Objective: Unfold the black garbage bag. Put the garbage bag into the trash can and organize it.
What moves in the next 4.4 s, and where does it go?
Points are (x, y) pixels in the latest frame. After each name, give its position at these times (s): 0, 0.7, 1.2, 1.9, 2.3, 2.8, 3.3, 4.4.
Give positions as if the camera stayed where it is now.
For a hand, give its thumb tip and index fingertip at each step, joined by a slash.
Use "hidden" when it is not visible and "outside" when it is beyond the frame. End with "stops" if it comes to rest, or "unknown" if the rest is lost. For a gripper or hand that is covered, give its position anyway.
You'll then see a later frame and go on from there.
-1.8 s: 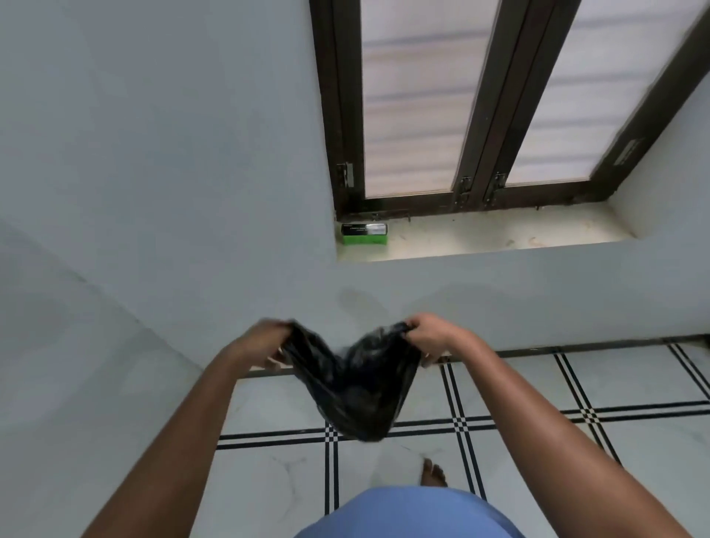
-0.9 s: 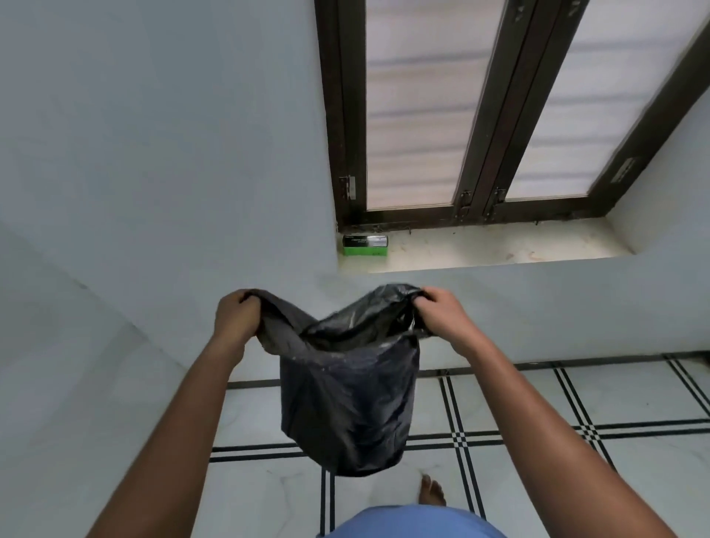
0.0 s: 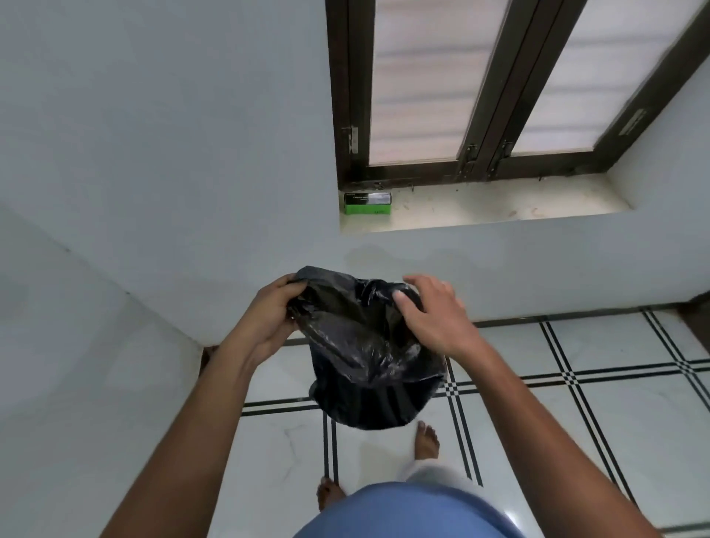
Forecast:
black garbage bag: (368, 349) (374, 347) (362, 387) (368, 370) (351, 362) (354, 350) (335, 361) (345, 364)
left hand: (304, 289)/(316, 283) (289, 330)/(292, 332) (321, 363)/(341, 365) (349, 348)/(363, 358) (344, 356)/(348, 376) (338, 360)/(340, 366) (319, 361)/(320, 358) (311, 361)/(317, 359)
right hand: (393, 295)/(404, 282) (444, 305)/(437, 302) (389, 403)/(398, 411) (387, 358)/(399, 380) (363, 347)/(369, 377) (354, 341)/(353, 363) (345, 339)/(345, 350) (379, 347)/(374, 350)

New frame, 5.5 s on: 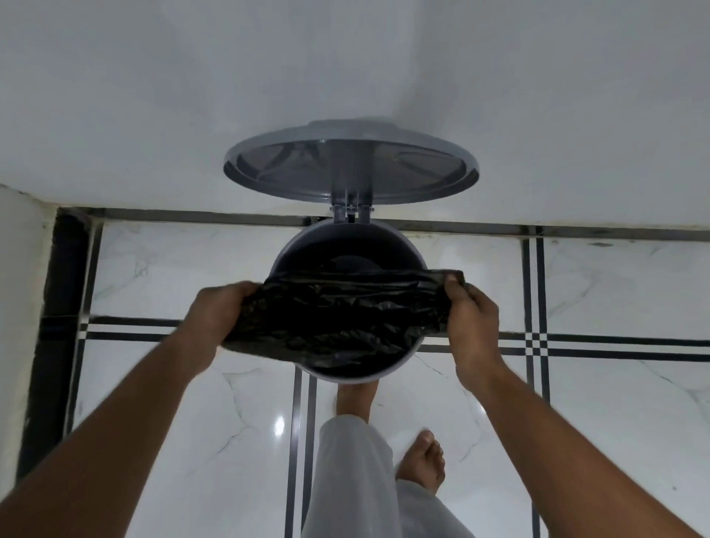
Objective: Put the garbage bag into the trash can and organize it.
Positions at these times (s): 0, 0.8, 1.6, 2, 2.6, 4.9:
black garbage bag: (346, 315) (345, 278) (350, 306) (351, 295) (349, 289) (357, 298)
left hand: (260, 286)/(261, 306) (279, 264)/(273, 291) (279, 393)/(272, 390) (275, 351)/(274, 348) (270, 263)/(282, 292) unknown
right hand: (452, 281)/(432, 293) (415, 263)/(420, 276) (431, 355)/(429, 356) (435, 337)/(432, 340) (428, 267)/(423, 268) (393, 224)/(395, 209)

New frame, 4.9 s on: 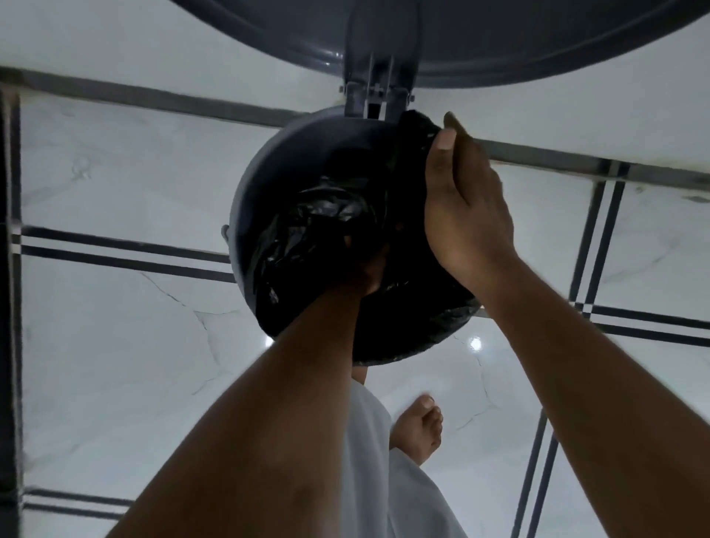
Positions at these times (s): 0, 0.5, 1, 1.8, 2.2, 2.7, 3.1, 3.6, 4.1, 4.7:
black garbage bag: (372, 250) (359, 236) (374, 253) (340, 237) (333, 238) (345, 235) (365, 239) (357, 235) (360, 237) (351, 231)
right hand: (451, 132)/(453, 107) (444, 128)/(448, 106) (447, 118)/(445, 108) (445, 121)/(443, 114) (448, 121)/(439, 120) (465, 118)/(468, 114) (528, 259)/(525, 266) (477, 273)/(447, 292) (463, 288)/(445, 282) (494, 186)/(464, 202)

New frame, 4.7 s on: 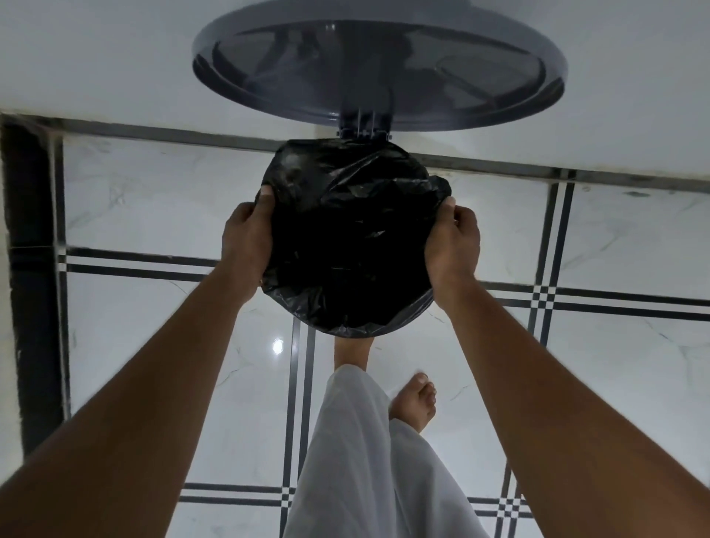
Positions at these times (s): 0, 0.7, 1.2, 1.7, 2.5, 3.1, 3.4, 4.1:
black garbage bag: (353, 237) (346, 236) (347, 239) (349, 239) (352, 238) (366, 255) stops
grey trash can lid: (379, 63) (379, 63) (379, 63) (379, 63) (379, 63) (379, 63) (390, 71) (359, 250)
left hand: (268, 187)/(280, 213) (285, 161)/(284, 189) (303, 145)/(288, 176) (307, 146)/(299, 185) (278, 159)/(281, 190) (315, 223)/(326, 224) outside (321, 358)/(311, 323)
right hand: (455, 199)/(435, 211) (421, 161)/(416, 171) (412, 160)/(419, 174) (410, 158)/(412, 191) (446, 191)/(441, 195) (449, 210)/(433, 208) (573, 26)/(557, 5) (372, 363)/(392, 326)

